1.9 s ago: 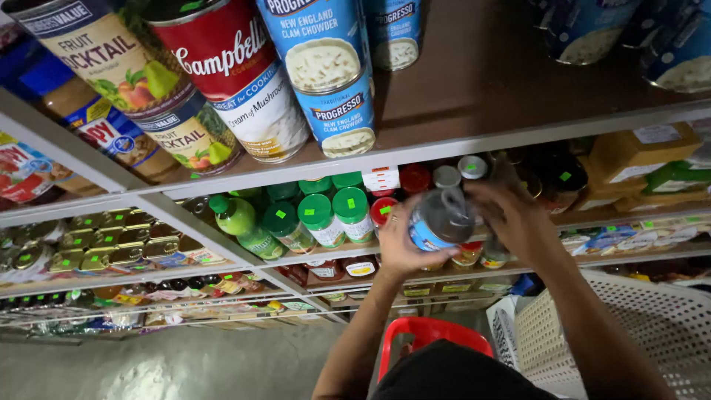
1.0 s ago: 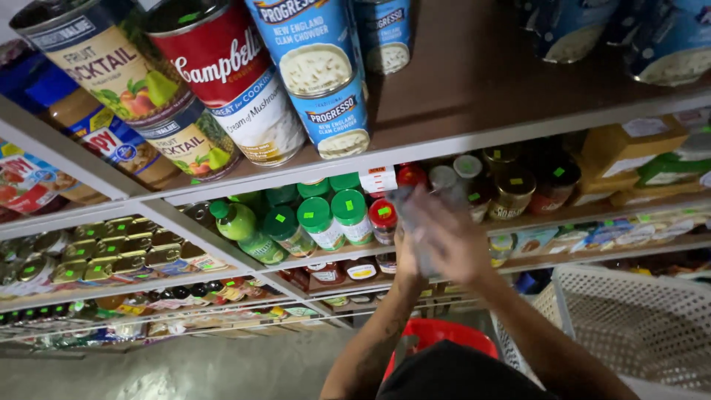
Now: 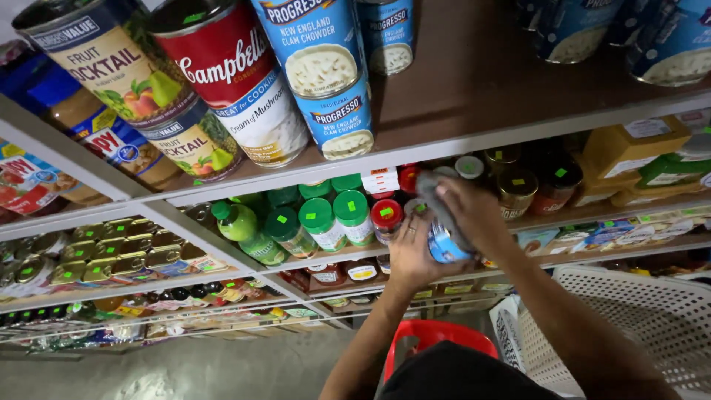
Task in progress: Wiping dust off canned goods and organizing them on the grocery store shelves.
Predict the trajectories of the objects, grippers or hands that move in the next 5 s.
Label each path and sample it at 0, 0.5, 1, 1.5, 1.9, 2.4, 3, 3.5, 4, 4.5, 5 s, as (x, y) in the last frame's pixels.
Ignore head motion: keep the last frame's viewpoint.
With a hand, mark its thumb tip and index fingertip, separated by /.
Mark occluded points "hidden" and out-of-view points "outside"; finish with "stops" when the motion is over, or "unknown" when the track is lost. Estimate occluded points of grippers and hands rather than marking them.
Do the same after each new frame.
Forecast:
blue Progresso clam chowder can: (447, 238) (426, 221) (445, 226) (512, 175) outside (404, 36) (401, 25) (389, 51) stops
blue Progresso clam chowder can: (578, 29) (578, 29) (578, 29) (578, 29) (578, 29) (578, 29) (578, 29) outside outside outside (429, 227)
gray wiping cloth: (442, 206) (456, 211) (475, 264) (548, 227) (504, 149) (462, 72) (459, 74) outside (573, 32) (652, 124) (451, 220)
left hand: (470, 258)/(437, 214) (436, 202)/(399, 197) (471, 261)/(418, 204) (528, 236)/(471, 113) (473, 15)/outside (432, 64)/(370, 33) (447, 47)/(417, 79) outside outside (649, 121)/outside (460, 261)/(416, 202)
right hand: (444, 191)/(440, 190) (453, 214)/(442, 227) (459, 242)/(463, 222) (522, 238)/(546, 143) (434, 54)/outside (426, 69)/(426, 36) (437, 61)/(444, 58) outside outside (617, 121)/(689, 64) (447, 208)/(445, 184)

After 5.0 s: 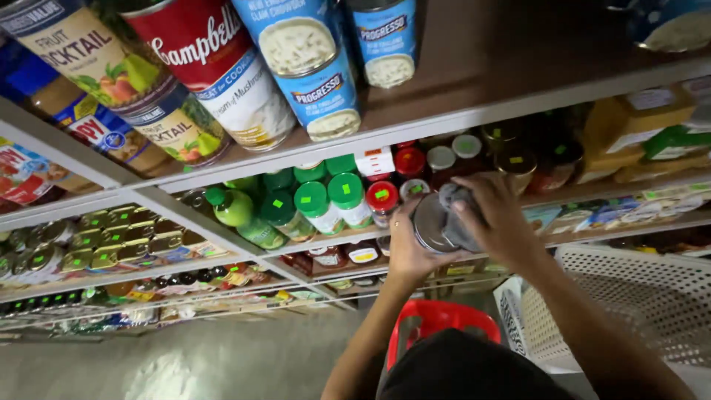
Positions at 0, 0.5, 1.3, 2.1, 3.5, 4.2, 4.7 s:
blue Progresso clam chowder can: (438, 224) (418, 224) (406, 235) (401, 226) (427, 223) (415, 233) (424, 223)
gray wiping cloth: (461, 217) (451, 227) (410, 237) (426, 238) (468, 242) (463, 244) (464, 258)
left hand: (469, 259)/(425, 198) (441, 251)/(407, 200) (430, 239)/(400, 205) (381, 207)/(374, 199) (397, 203)/(389, 181) (399, 261)/(394, 213) (406, 214)/(397, 186)
right hand: (458, 204)/(455, 179) (447, 230)/(439, 216) (391, 236)/(383, 207) (400, 244)/(406, 205) (471, 209)/(458, 211) (445, 240)/(447, 214) (467, 212)/(453, 212)

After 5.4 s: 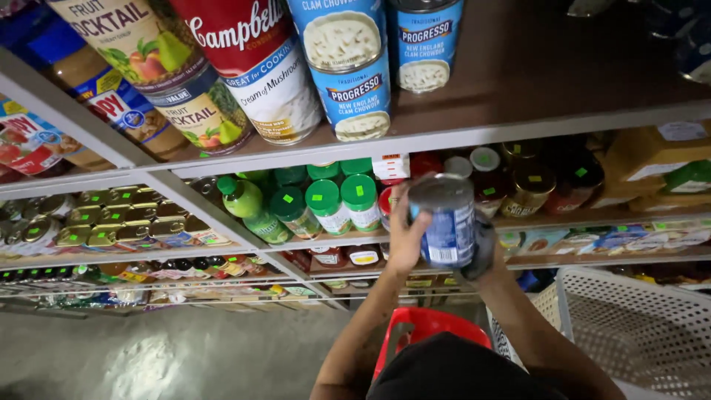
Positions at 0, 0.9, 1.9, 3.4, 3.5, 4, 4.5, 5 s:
blue Progresso clam chowder can: (444, 220) (447, 221) (428, 236) (443, 222) (467, 222) (498, 49) (464, 51) (448, 56)
gray wiping cloth: (481, 247) (463, 204) (456, 199) (476, 290) (474, 295) (533, 136) (527, 121) (519, 122)
left hand: (432, 213)/(420, 180) (470, 249)/(432, 194) (427, 210)/(431, 200) (437, 236)/(422, 177) (466, 259)/(450, 168) (517, 101)/outside (494, 74)/outside (477, 61)/(408, 11)
right hand: (480, 205)/(461, 199) (462, 216)/(464, 204) (424, 231)/(422, 208) (478, 260)/(481, 210) (473, 274)/(492, 208) (528, 99)/(561, 17) (488, 93)/(514, 33) (479, 91)/(502, 50)

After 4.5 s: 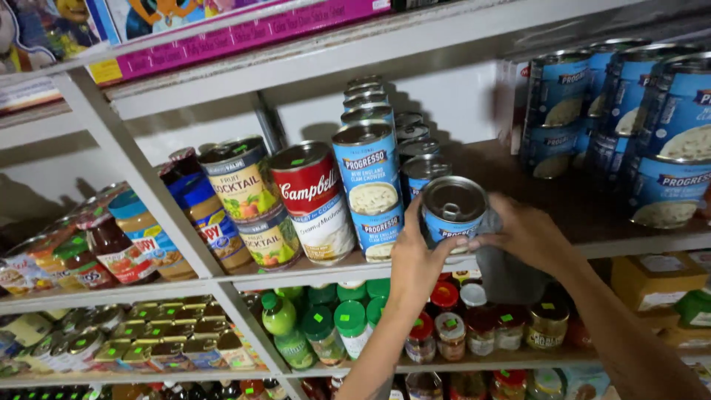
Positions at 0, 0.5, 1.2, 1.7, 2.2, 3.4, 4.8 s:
blue Progresso clam chowder can: (453, 214) (442, 216) (438, 215) (445, 222) (444, 221) (427, 230) (427, 230)
blue Progresso can with green price sticker: (558, 89) (558, 89) (558, 89) (558, 89) (558, 89) (566, 77) (494, 350)
gray wiping cloth: (505, 270) (500, 270) (490, 268) (502, 256) (506, 260) (544, 169) outside
left hand: (469, 241)/(420, 193) (456, 232)/(406, 204) (447, 238)/(414, 223) (454, 247)/(431, 205) (455, 247)/(428, 208) (569, 93)/(519, 87) outside/(464, 319)
right hand: (471, 249)/(484, 209) (465, 247)/(478, 219) (458, 243)/(476, 221) (483, 228)/(475, 201) (477, 234)/(465, 210) (536, 119)/(551, 112) (606, 389)/(619, 354)

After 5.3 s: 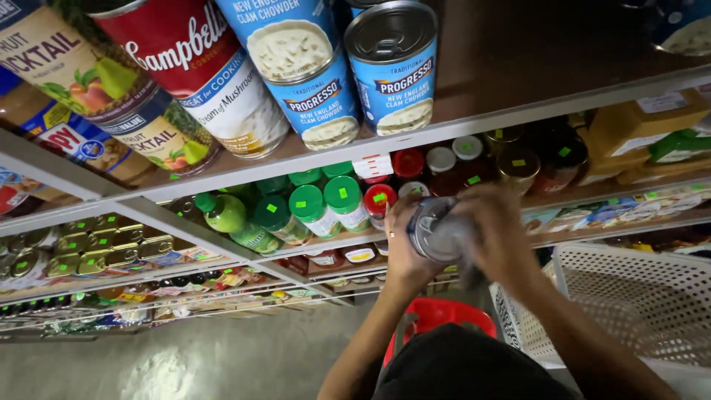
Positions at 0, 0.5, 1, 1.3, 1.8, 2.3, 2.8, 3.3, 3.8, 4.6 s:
blue Progresso can with green price sticker: (434, 230) (426, 233) (432, 236) (410, 219) (412, 232) (411, 223) (416, 230) (417, 225) (412, 217) (399, 214)
gray wiping cloth: (464, 242) (439, 224) (443, 205) (447, 249) (440, 206) (431, 234) (458, 259) (463, 257) (440, 182) (453, 237)
left hand: (465, 250)/(434, 208) (456, 243)/(415, 199) (458, 243)/(418, 204) (445, 243)/(392, 195) (441, 242)/(395, 202) (439, 231)/(394, 197) (406, 217)/(399, 196) (412, 219)/(394, 186) (430, 211)/(399, 190) (409, 223)/(376, 192)
right hand: (461, 234)/(460, 205) (426, 239)/(422, 220) (436, 206)/(435, 201) (436, 256)/(434, 252) (438, 207)/(440, 204) (439, 237)/(443, 233) (439, 203)/(433, 187) (448, 185)/(429, 175) (435, 223)/(437, 186) (466, 218)/(464, 206)

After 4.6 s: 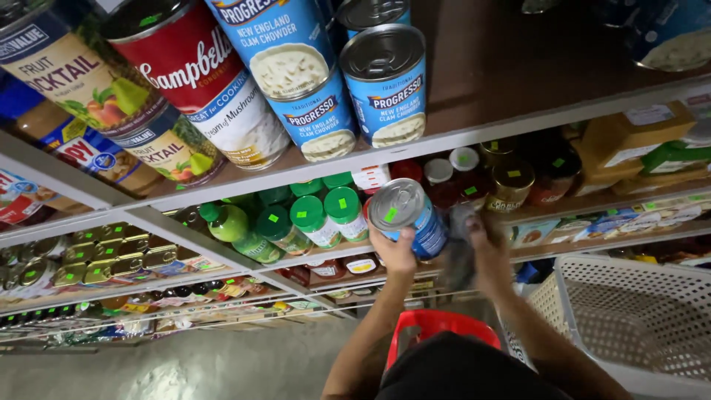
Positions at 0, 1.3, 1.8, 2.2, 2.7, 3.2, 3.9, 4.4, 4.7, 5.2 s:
blue Progresso can with green price sticker: (408, 219) (430, 226) (429, 213) (440, 225) (437, 230) (408, 212) (446, 234) (439, 229) (444, 217) (446, 228)
gray wiping cloth: (460, 247) (459, 214) (454, 228) (451, 284) (460, 201) (467, 240) (520, 197) (464, 199) (478, 242) (459, 181)
left hand: (417, 231)/(385, 202) (417, 204)/(398, 202) (465, 220)/(409, 189) (422, 219)/(409, 194) (410, 224)/(398, 206) (400, 232)/(380, 190) (413, 211)/(426, 214) (410, 213)/(402, 208) (438, 226)/(412, 179) (464, 254)/(430, 198)
right hand: (473, 227)/(471, 216) (453, 207)/(432, 182) (465, 221)/(464, 190) (457, 188)/(443, 203) (457, 206)/(439, 186) (487, 220)/(477, 215) (518, 208)/(508, 197) (445, 208)/(452, 182) (453, 237)/(456, 210) (474, 188)/(464, 191)

